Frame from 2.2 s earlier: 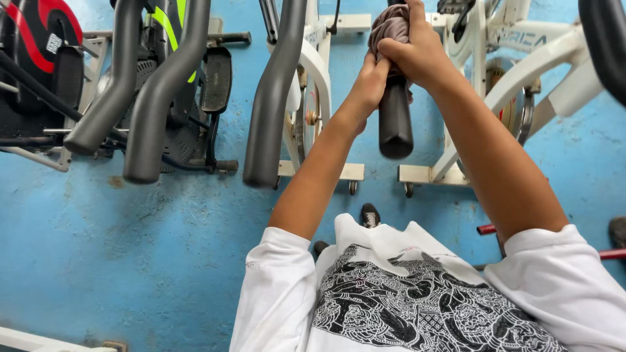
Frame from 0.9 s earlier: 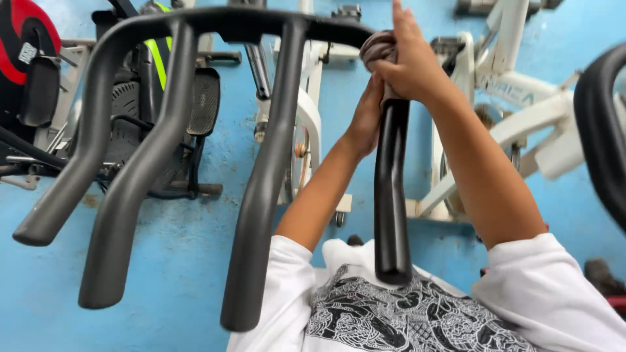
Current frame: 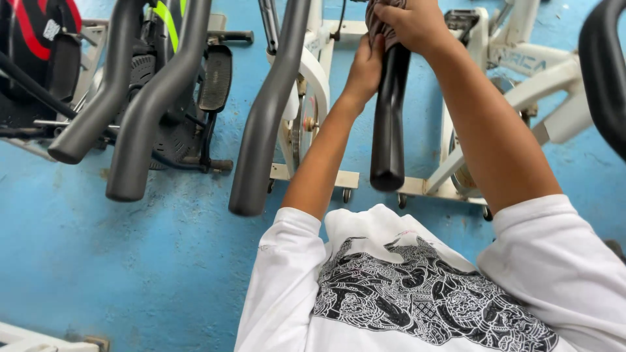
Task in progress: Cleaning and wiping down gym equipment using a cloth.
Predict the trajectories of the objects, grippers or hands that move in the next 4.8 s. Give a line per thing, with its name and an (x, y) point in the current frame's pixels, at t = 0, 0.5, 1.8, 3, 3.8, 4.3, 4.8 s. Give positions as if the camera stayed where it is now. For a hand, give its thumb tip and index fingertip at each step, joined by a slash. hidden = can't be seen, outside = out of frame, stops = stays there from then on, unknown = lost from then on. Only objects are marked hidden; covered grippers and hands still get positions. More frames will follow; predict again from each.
grey-brown cloth: (381, 20) (372, 109) hidden (384, 87) (396, 97) (402, 14) (436, 69)
left hand: (378, 34)/(385, 35) (366, 135)/(367, 149) (361, 20)/(385, 5) (371, 105)/(370, 115) (398, 109)/(392, 67) (396, 25)/(387, 12) (391, 65)/(412, 42)
right hand: (379, 5)/(388, 2) (383, 109)/(375, 79) (368, 12)/outside (376, 99)/(379, 77) (384, 110)/(376, 111) (395, 16)/outside (470, 84)/(463, 26)

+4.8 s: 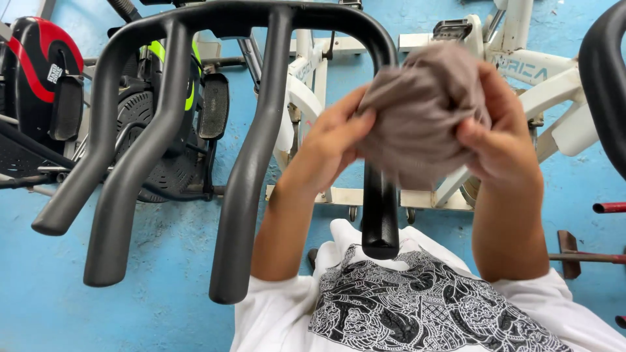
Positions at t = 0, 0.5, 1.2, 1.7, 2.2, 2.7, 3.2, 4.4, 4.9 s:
grey-brown cloth: (423, 112) (380, 184) (388, 191) (396, 43) (369, 45) (331, 34) (300, 27) hidden hidden
left hand: (373, 114)/(395, 84) (377, 130)/(391, 92) (378, 159)/(404, 125) (371, 21)/outside (385, 93)/(378, 51) (369, 50)/(361, 25) (342, 34)/(316, 20) (387, 85)/(404, 65) (353, 26)/outside
right hand: (460, 129)/(447, 65) (387, 162)/(364, 135) (409, 169)/(374, 156) outside (376, 84)/(372, 66) (346, 33)/outside (322, 46)/outside (374, 83)/(374, 33) (316, 29)/outside

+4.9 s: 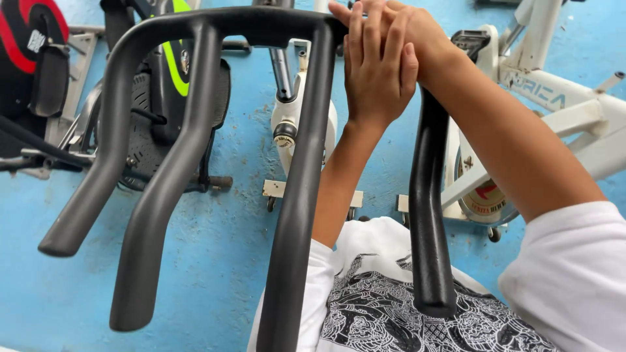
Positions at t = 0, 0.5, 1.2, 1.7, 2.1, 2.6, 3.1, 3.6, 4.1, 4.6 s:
grey-brown cloth: hidden hidden hidden (434, 104) (405, 72) (419, 85) (433, 239) (427, 95) (380, 55) (410, 102)
left hand: (407, 47)/(406, 9) (433, 61)/(439, 34) (456, 245)/(486, 204) (409, 66)/(420, 24) (383, 56)/(374, 20) (434, 126)/(441, 82) (438, 286)/(453, 234) (421, 110)/(414, 71) (378, 63)/(384, 59) (400, 109)/(397, 80)
right hand: (360, 40)/(332, 5) (399, 75)/(389, 27) (424, 206)/(430, 151) (388, 70)/(391, 3) (358, 40)/outside (405, 92)/(457, 50) (441, 277)/(465, 218) (427, 104)/(430, 58) (376, 58)/outside (409, 125)/(414, 76)

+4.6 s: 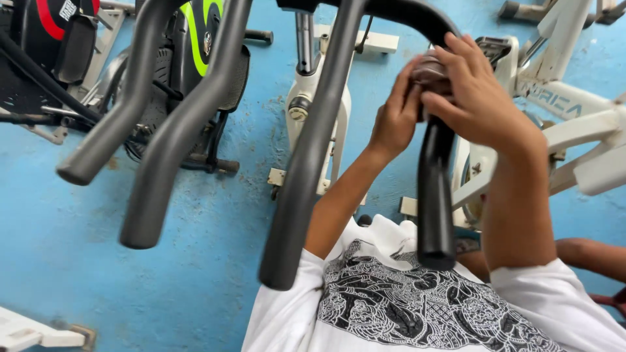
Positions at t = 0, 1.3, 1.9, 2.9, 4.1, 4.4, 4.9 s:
grey-brown cloth: (430, 78) (258, 204) (324, 97) (302, 187) (324, 73) (328, 51) (263, 219)
left hand: (418, 86)/(419, 57) (222, 314)/(278, 274) (315, 58)/(350, 51) (316, 261)/(352, 194) (344, 33)/(356, 17) (322, 81)/(334, 61) (236, 218)/(253, 217)
right hand: (427, 98)/(437, 51) (233, 288)/(239, 221) (329, 70)/(322, 81) (328, 190)/(371, 179) (344, 34)/(339, 14) (325, 83)/(320, 48) (258, 249)/(261, 216)

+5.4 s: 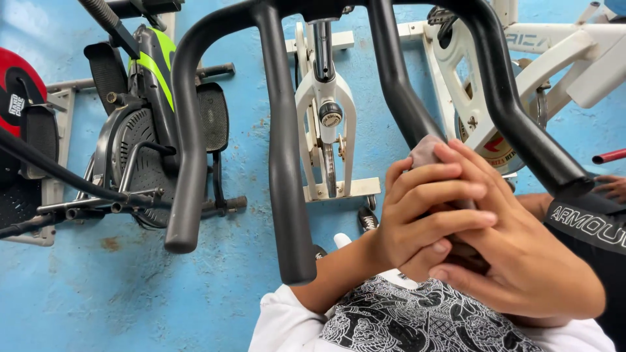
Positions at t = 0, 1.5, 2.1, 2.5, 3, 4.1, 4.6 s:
grey-brown cloth: (445, 186) (396, 49) (424, 113) (400, 13) outside (452, 170) (401, 45)
left hand: (439, 249)/(486, 217) (390, 4)/(405, 6) (416, 97)/(436, 85) (394, 22)/(417, 2) (376, 5)/outside (444, 176)/(468, 151) (389, 44)/(407, 23)
right hand: (435, 273)/(430, 202) (382, 17)/(365, 23) (426, 101)/(409, 65) (403, 35)/(385, 5) (391, 17)/(364, 6) (471, 202)/(436, 169) (414, 49)/(390, 47)

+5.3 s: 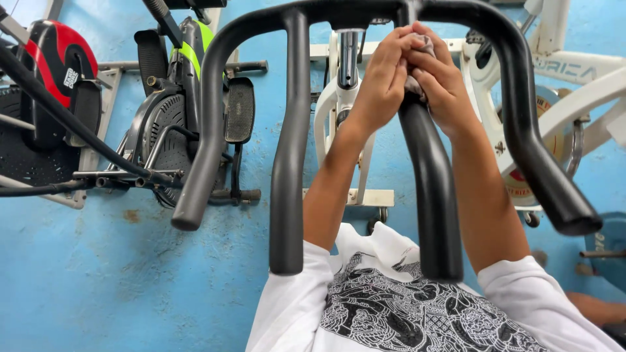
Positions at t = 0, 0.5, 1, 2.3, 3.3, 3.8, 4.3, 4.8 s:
grey-brown cloth: (417, 61) (445, 201) (260, 208) (302, 81) (269, 218) (287, 105) (284, 25) outside
left hand: (404, 59)/(421, 43) (432, 222)/(455, 199) (266, 245)/(261, 193) (292, 42)/(284, 10) (266, 260)/(256, 225) (279, 119)/(276, 82) (291, 54)/(272, 19) (347, 34)/outside
right hand: (419, 68)/(401, 50) (446, 225)/(437, 188) (252, 265)/(240, 221) (280, 44)/(273, 15) (288, 269)/(292, 205) (291, 117)/(280, 76) (298, 43)/(273, 2) (359, 35)/outside

